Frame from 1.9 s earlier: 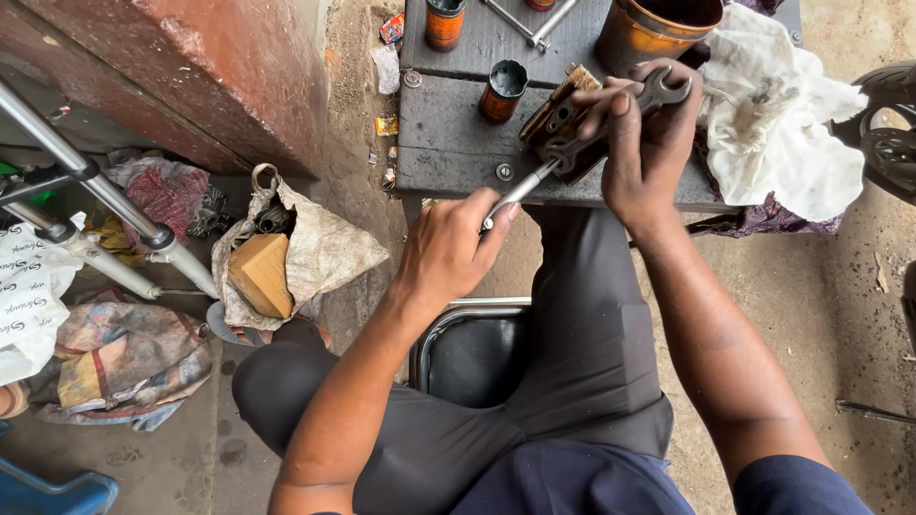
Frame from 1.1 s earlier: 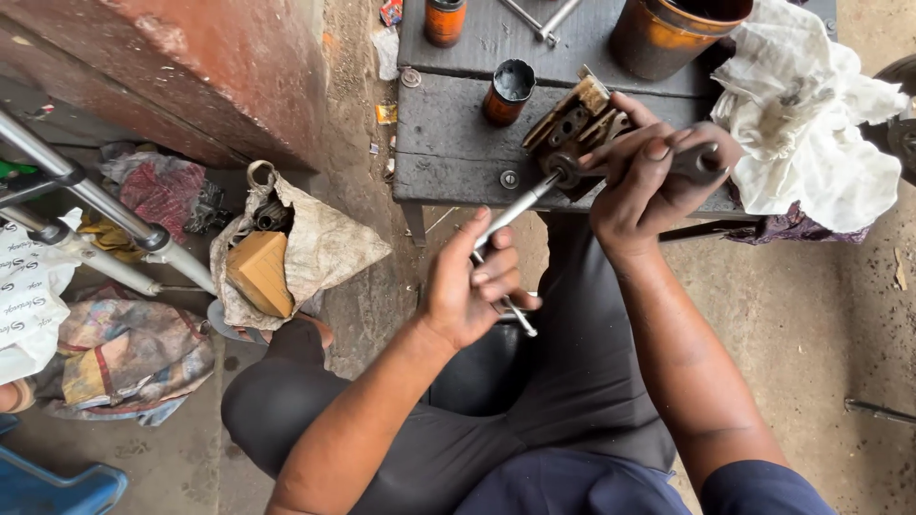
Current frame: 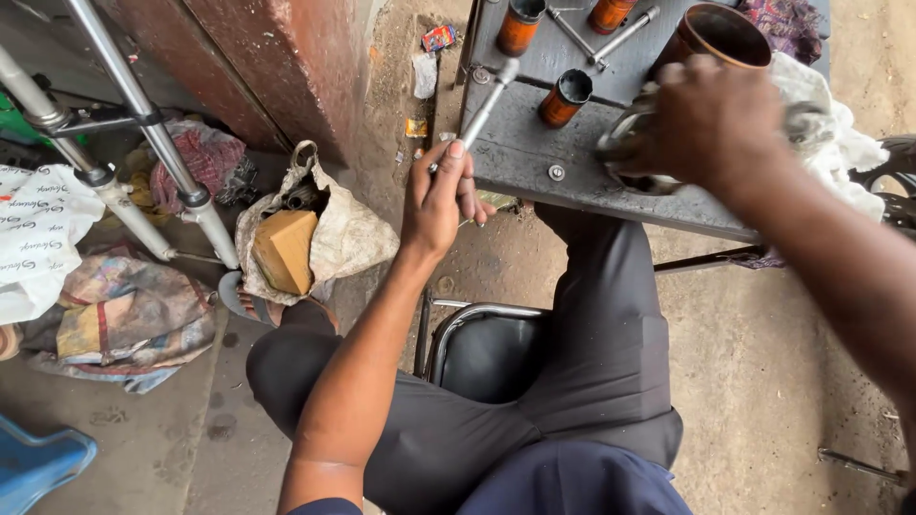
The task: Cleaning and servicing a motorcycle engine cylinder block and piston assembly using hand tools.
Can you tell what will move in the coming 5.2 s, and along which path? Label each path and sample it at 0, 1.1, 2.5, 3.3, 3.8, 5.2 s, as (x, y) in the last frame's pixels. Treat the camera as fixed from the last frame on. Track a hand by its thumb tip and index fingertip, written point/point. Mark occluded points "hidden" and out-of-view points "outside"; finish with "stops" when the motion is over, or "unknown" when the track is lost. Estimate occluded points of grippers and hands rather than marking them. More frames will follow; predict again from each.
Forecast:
finned metal cylinder head: (638, 143) (642, 139) (624, 152) (628, 145) (628, 147) (612, 147)
silver T-handle socket wrench: (478, 120) (509, 141) (554, 195) (569, 201) (570, 197) (562, 203)
steel combination spanner: hidden (690, 173) (711, 125) (727, 114) (728, 117) (700, 125)
left hand: (453, 145)/(469, 177) (483, 161)/(490, 193) (535, 208)/(522, 233) (562, 221)/(535, 226) (556, 202)/(559, 236) (562, 214)/(557, 240)
right hand: (628, 175)/(701, 109) (612, 203)/(702, 124) (638, 138)/(654, 123) (640, 139)/(661, 107) (642, 139)/(661, 109) (755, 111)/(672, 147)

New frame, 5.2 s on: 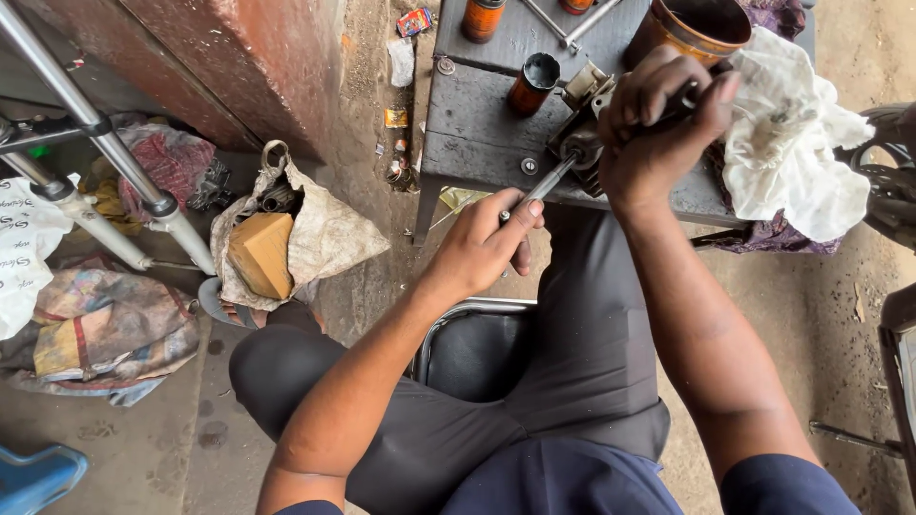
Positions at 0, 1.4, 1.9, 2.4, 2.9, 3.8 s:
finned metal cylinder head: (590, 126) hidden (610, 128) (610, 128) (597, 135) (599, 126)
silver T-handle socket wrench: (538, 190) (545, 205) (548, 190) (539, 190) (513, 214) (511, 209)
steel combination spanner: (667, 113) hidden (742, 86) (644, 192) stops
left hand: (537, 203)/(536, 229) (557, 223)/(524, 213) (542, 216)/(517, 218) (529, 208)/(540, 228) (504, 244)/(490, 228) (491, 229)/(502, 254)
right hand: (744, 80)/(654, 124) (557, 164)/(581, 153) (862, 27)/(786, 68) (657, 121)/(702, 67) (551, 147)/(648, 76) (562, 135)/(650, 68)

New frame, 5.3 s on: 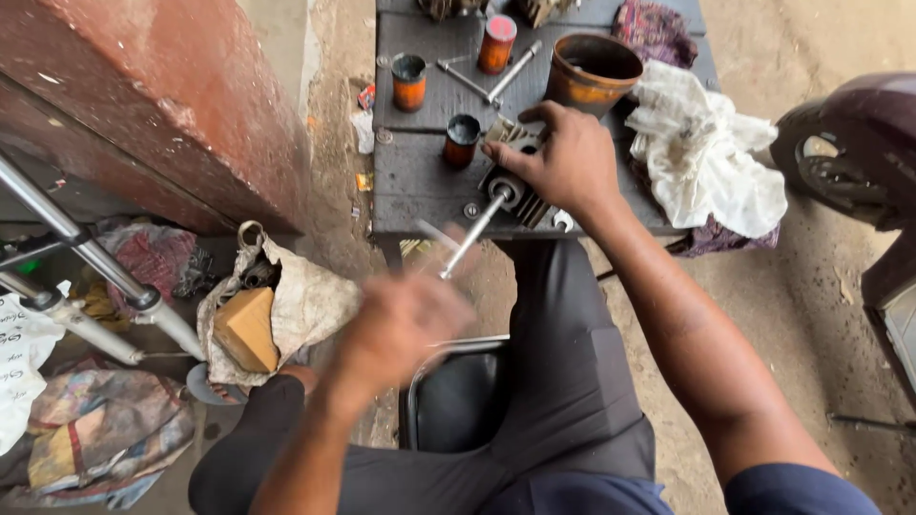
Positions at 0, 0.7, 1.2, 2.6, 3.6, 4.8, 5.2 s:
left hand: (485, 342)/(472, 332) (435, 282)/(425, 283) (486, 349)/(484, 323) (502, 363)/(493, 330) (510, 371)/(529, 297) (421, 288)/(427, 268) (462, 336)/(465, 315)

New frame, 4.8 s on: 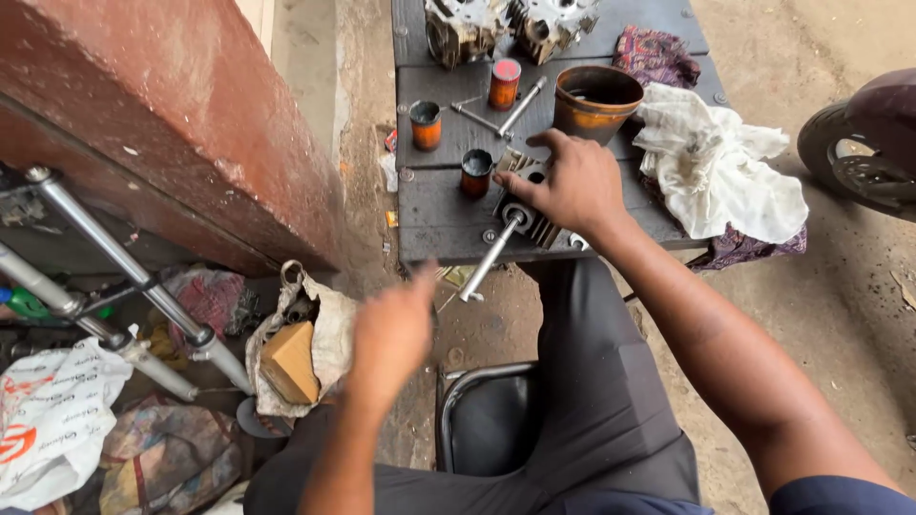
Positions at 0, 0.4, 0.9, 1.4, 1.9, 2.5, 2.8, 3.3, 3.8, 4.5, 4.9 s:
left hand: (439, 310)/(445, 291) (480, 354)/(481, 334) (459, 314)/(467, 273) (432, 313)/(432, 303) (500, 351)/(508, 312) (502, 360)/(509, 322) (492, 347)/(501, 322) (456, 313)/(458, 270) (479, 339)/(485, 310) (497, 362)/(501, 330) (492, 350)/(499, 294)
right hand: (499, 178)/(538, 144) (504, 177)/(537, 148) (503, 183)/(537, 155) (504, 178)/(538, 152) (502, 180)/(535, 153) (499, 182)/(538, 140) (502, 178)/(538, 148) (505, 184)/(537, 154) (499, 178)/(536, 146) (496, 175)/(538, 160) (496, 174)/(537, 168)

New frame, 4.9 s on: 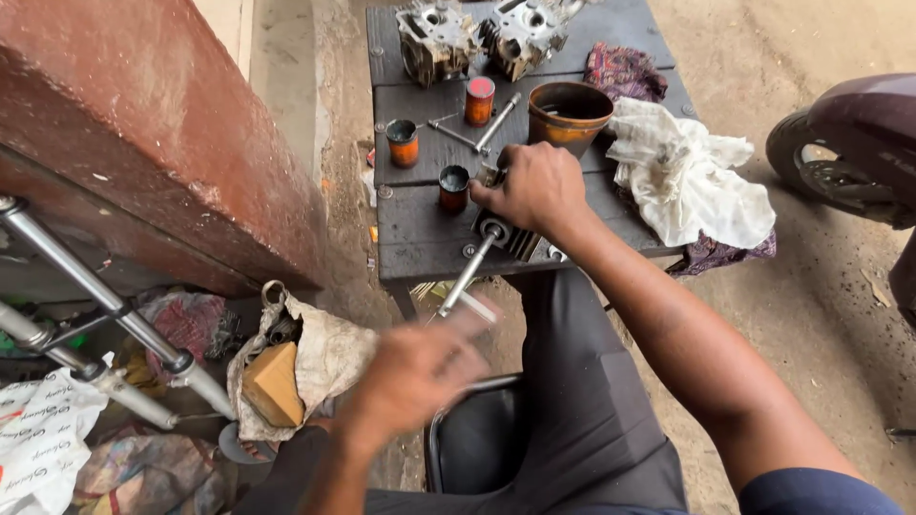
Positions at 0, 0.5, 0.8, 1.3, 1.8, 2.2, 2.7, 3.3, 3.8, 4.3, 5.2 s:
left hand: (474, 360)/(480, 304) (434, 338)/(438, 315) (424, 314)/(426, 296) (481, 360)/(476, 336) (406, 314)/(413, 283) (431, 338)/(433, 317) (489, 370)/(494, 324) (484, 383)/(474, 363) (429, 316)/(427, 274) (428, 343)/(416, 321) (441, 320)/(431, 264)
right hand: (472, 186)/(513, 178) (474, 185)/(515, 178) (474, 187)/(514, 177) (471, 183)/(504, 148) (471, 184)/(515, 176) stops

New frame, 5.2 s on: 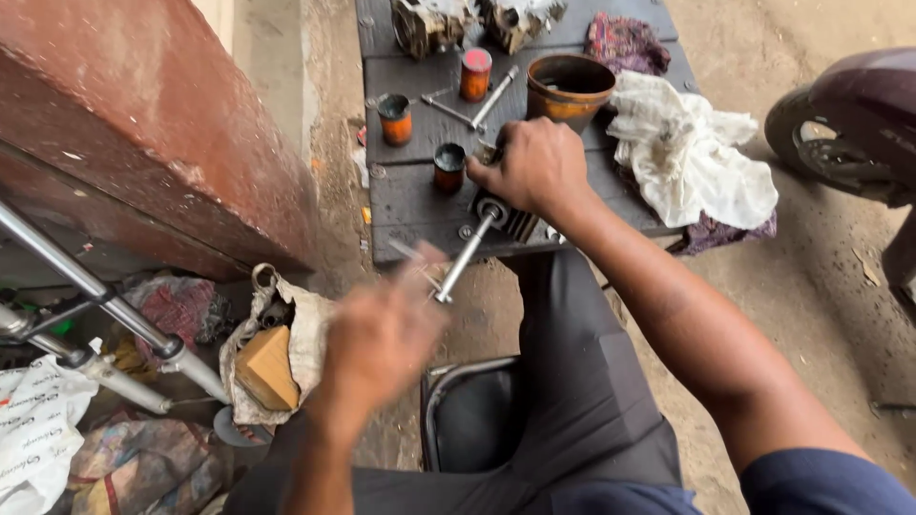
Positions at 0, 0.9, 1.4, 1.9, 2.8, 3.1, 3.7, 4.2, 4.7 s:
left hand: (442, 310)/(430, 252) (470, 370)/(453, 342) (457, 330)/(460, 289) (420, 328)/(415, 305) (440, 319)/(442, 298) (494, 368)/(494, 323) (491, 368)/(490, 350) (411, 301)/(405, 252) (476, 348)/(476, 305)

